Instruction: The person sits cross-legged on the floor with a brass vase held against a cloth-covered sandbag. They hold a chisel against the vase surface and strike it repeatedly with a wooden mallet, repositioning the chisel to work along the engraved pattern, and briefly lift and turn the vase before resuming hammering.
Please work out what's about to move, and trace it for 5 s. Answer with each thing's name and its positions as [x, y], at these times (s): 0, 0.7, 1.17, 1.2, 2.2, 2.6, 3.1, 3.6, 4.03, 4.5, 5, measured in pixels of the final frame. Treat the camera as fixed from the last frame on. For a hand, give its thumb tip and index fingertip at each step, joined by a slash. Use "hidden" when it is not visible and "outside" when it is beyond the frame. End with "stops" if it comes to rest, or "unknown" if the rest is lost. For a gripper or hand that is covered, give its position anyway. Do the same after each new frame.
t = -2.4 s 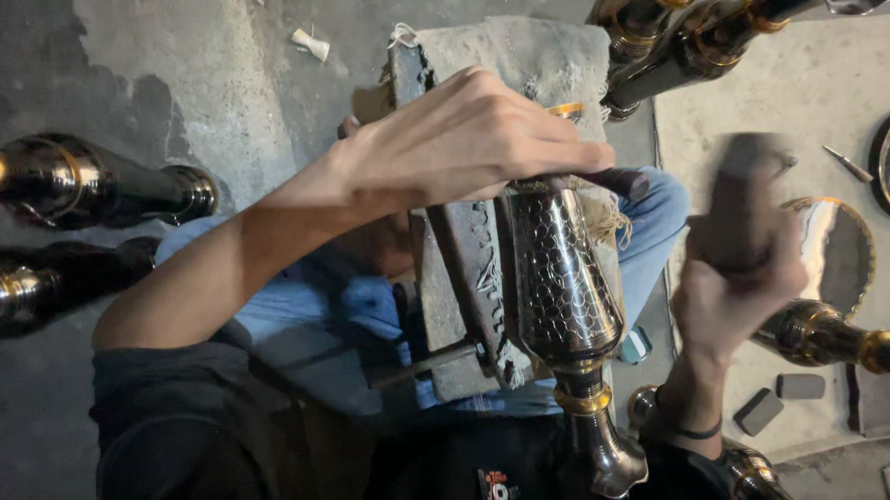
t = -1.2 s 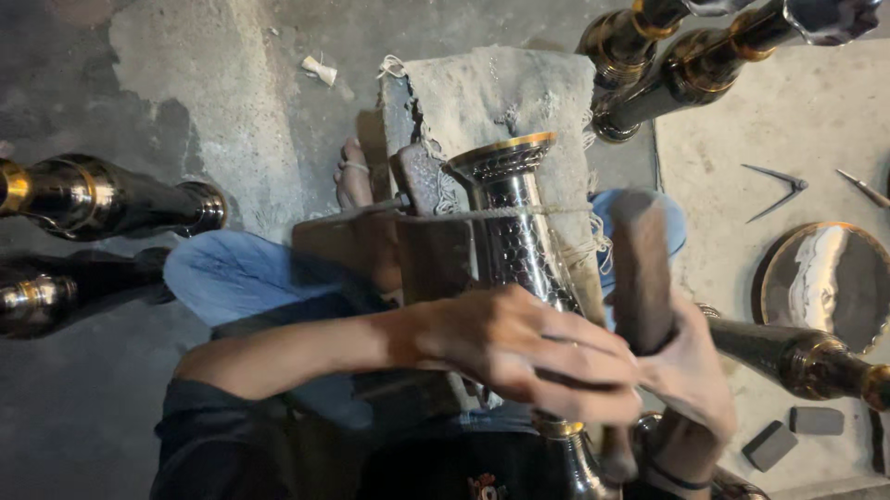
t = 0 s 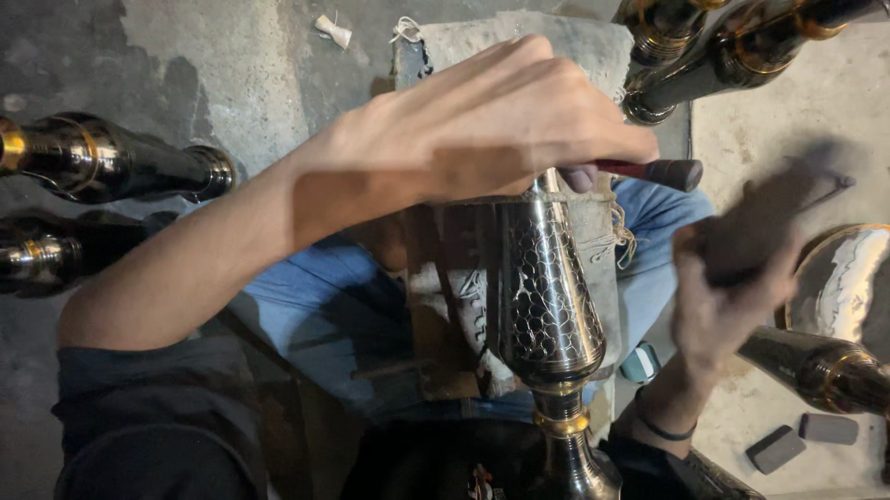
red-handled chisel: [642, 171] [641, 181] [639, 182] [637, 182] [635, 178] [627, 187] [618, 192] [405, 304] [455, 456] outside outside
wooden stick mallet: [762, 222] [807, 227] [833, 265] [832, 264] [808, 222] [879, 248] [701, 209] [704, 224] [708, 241] [735, 276] [743, 281]
left hand: [598, 135]/[624, 153] [616, 151]/[620, 154] [615, 151]/[641, 162] [612, 149]/[635, 160] [599, 137]/[651, 161] [592, 146]/[638, 168] [578, 159]/[623, 165] [426, 320]/[431, 311] [495, 424]/[481, 442] [549, 488]/outside outside
right hand: [692, 243]/[786, 213] [716, 227]/[817, 198] [739, 221]/[835, 218] [741, 221]/[841, 217] [743, 206]/[795, 198] [758, 194]/[834, 178] [696, 215]/[722, 190] [662, 244]/[699, 230] [663, 266]/[702, 250] [683, 293]/[727, 278] [691, 297]/[739, 282]

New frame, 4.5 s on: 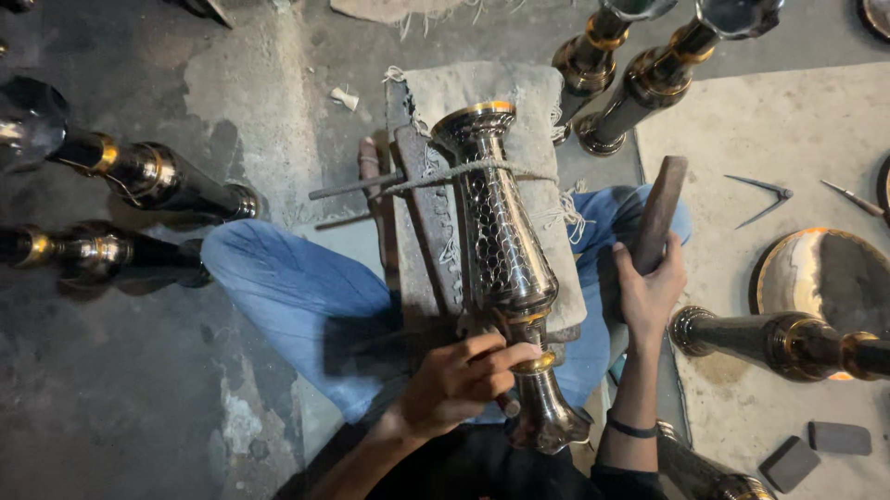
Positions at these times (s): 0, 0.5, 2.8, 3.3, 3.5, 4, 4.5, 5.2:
engraved black and brass vase: [512, 278] [510, 273] hidden hidden hidden [786, 103] [739, 115] [717, 118]
red-handled chisel: [501, 393] [519, 420] hidden hidden hidden [848, 77] [814, 70] [870, 454]
wooden stick mallet: [656, 225] [661, 226] [660, 248] [645, 217] [652, 216] [643, 224] [643, 224] [635, 229]
left hand: [506, 375]/[500, 378] [530, 388]/[513, 390] unknown
right hand: [619, 244]/[652, 230] [625, 245]/[661, 230] [639, 249]/[675, 232] [632, 242]/[658, 225] [641, 236]/[662, 221] [629, 242]/[655, 225] [625, 241]/[653, 223] [616, 251]/[645, 232]

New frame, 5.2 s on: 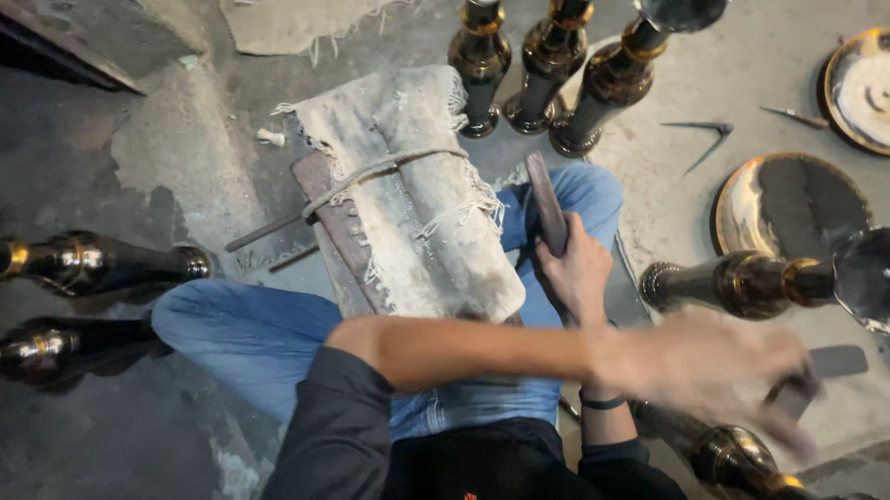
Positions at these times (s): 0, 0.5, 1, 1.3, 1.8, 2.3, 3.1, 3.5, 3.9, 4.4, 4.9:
engraved black and brass vase: [730, 458] [730, 458] [714, 438] [724, 324] [333, 194] [440, 284] [455, 305] [455, 306] [459, 311] [460, 315] [449, 315]
red-handled chisel: [786, 396] [791, 402] [797, 409] [570, 294] outside outside outside hidden hidden hidden [413, 484]
wooden stick mallet: [548, 208] [546, 209] [547, 207] [540, 194] [543, 216] [532, 220] hidden hidden hidden hidden hidden
grey rope loop: [382, 165] [382, 165] [382, 165] [382, 165] [382, 165] [382, 165] [404, 162] [369, 122] [351, 158] [337, 188] [371, 239]
left hand: [793, 448]/[797, 382] [834, 493]/[850, 449] [790, 456]/[842, 412] [621, 344]/[640, 297] outside outside [457, 494]/[487, 461] [449, 489]/[475, 468] [440, 475]/[470, 458] [448, 468]/[452, 463] [435, 486]/[411, 454]
right hand: [535, 234]/[559, 210] [527, 234]/[558, 208] [527, 234]/[555, 213] [524, 250]/[552, 227] [522, 240]/[554, 213] [517, 249]/[546, 221] [392, 192]/[397, 168] [351, 112]/[369, 99] [339, 152]/[351, 147] [333, 211]/[327, 187] [465, 267]/[458, 222]

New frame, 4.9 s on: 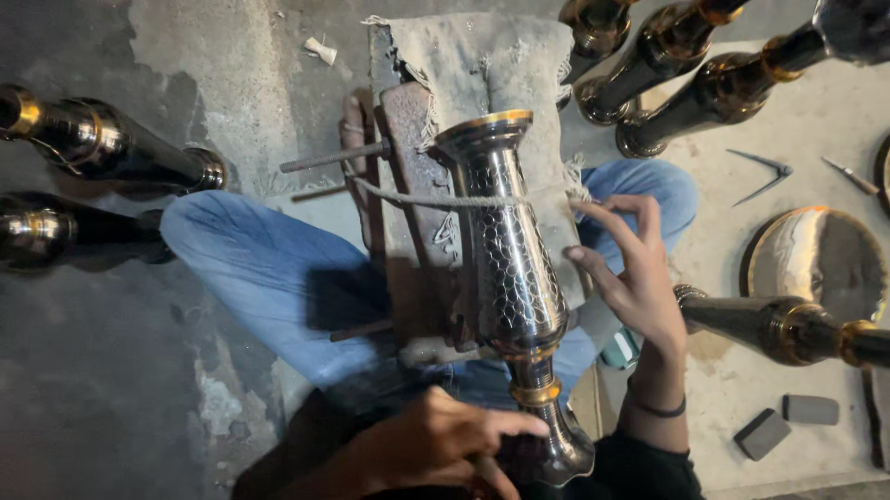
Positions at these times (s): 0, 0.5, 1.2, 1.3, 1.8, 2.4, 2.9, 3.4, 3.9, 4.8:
red-handled chisel: [487, 472] [452, 150] [627, 83] [624, 79] [628, 87] [618, 143] [611, 147] [613, 141] [605, 135] [616, 122]
wooden stick mallet: hidden hidden hidden [605, 276] [689, 234] [664, 208] [670, 217] [685, 216] [696, 204] [673, 175]
grey rope loop: [473, 201] [485, 183] stops
left hand: [511, 479]/[486, 440] [458, 177]/[450, 109] [610, 111]/[636, 60] [608, 110]/[635, 57] [611, 125]/[647, 65] [614, 131]/[603, 125] [588, 137]/[590, 133] [588, 140]/[592, 139] [570, 145]/[589, 121] [580, 132]/[611, 106]
right hand: [572, 257]/[584, 208] [562, 265]/[560, 222] [572, 243]/[570, 199] [584, 234]/[582, 201] [652, 261]/[696, 230] [663, 238]/[663, 198] [688, 240]/[669, 210] [685, 247]/[660, 230] [625, 251]/[701, 216] [619, 240]/[678, 179]

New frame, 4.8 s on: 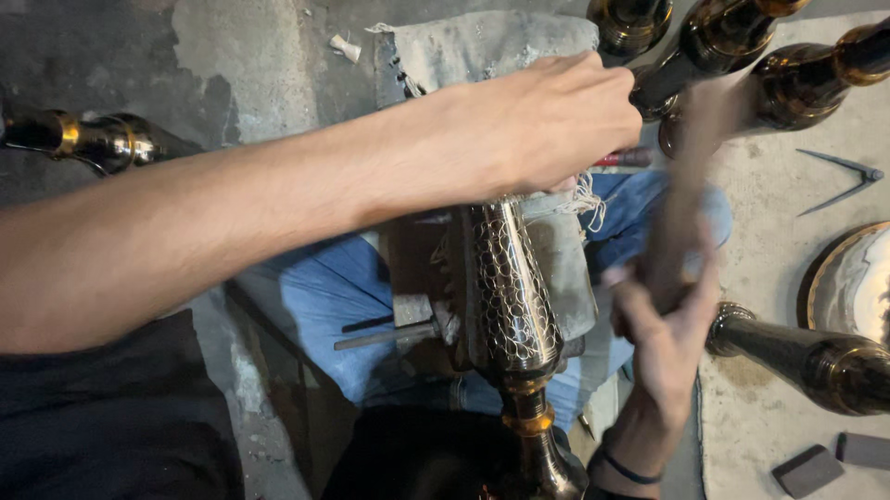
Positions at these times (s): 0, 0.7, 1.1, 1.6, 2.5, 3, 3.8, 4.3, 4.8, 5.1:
red-handled chisel: [609, 160] [601, 175] [592, 180] [594, 166] [586, 172] [577, 176] [567, 162] [552, 171] [551, 180] [548, 172]
wooden stick mallet: [681, 215] [720, 240] [666, 244] [738, 238] [739, 250] [636, 224] [734, 241] [648, 201] [636, 214] [737, 264]
left hand: [569, 168]/[603, 142] [568, 178]/[596, 158] [550, 181]/[575, 154] [559, 182]/[591, 148] [543, 182]/[591, 155] [540, 180]/[594, 162] [510, 145]/[556, 140] [524, 146]/[548, 150] [510, 172]/[546, 164] [522, 172]/[544, 149]
right hand: [613, 284]/[689, 218] [634, 288]/[711, 257] [604, 302]/[677, 253] [650, 291]/[741, 254] [614, 291]/[740, 270] [568, 301]/[648, 240] [626, 276]/[754, 258] [581, 266]/[679, 233] [572, 279]/[654, 226] [621, 269]/[768, 248]

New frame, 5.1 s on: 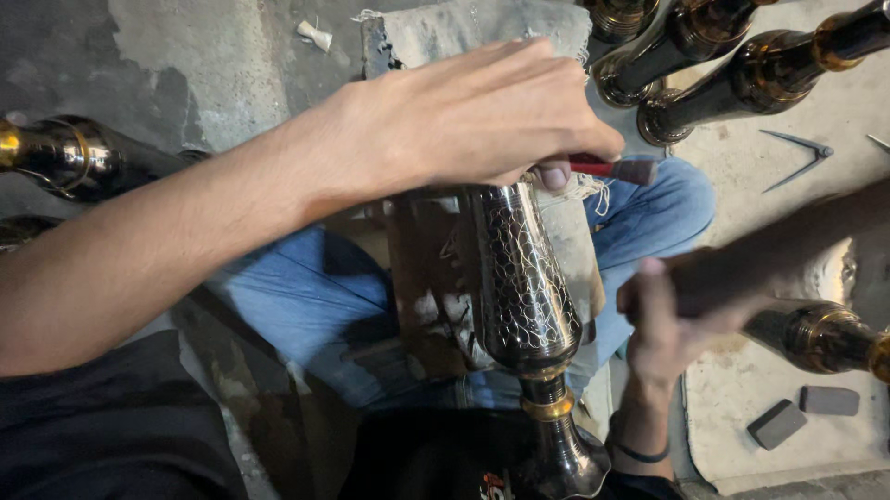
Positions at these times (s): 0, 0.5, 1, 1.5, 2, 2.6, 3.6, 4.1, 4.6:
red-handled chisel: [595, 168] [578, 161] [575, 174] [567, 170] [553, 173] [534, 170] [523, 183] [504, 184] [481, 188]
wooden stick mallet: [772, 250] [780, 278] [732, 233] [663, 209] [779, 264] [655, 204] [644, 200] [764, 236] [675, 236]
left hand: [567, 170]/[589, 145] [535, 132]/[558, 138] [538, 135]/[557, 144] [531, 151]/[558, 149] [500, 136]/[560, 146] [491, 149]/[540, 150] [485, 160]/[529, 164] [468, 168]/[511, 173] [448, 164]/[481, 176]
right hand: [651, 260]/[800, 233] [657, 256]/[750, 242] [646, 245]/[711, 227] [633, 251]/[667, 238] [682, 242]/[762, 223] [658, 251]/[681, 235] [646, 243]/[663, 241] [684, 214]/[715, 210] [664, 259]/[672, 233]

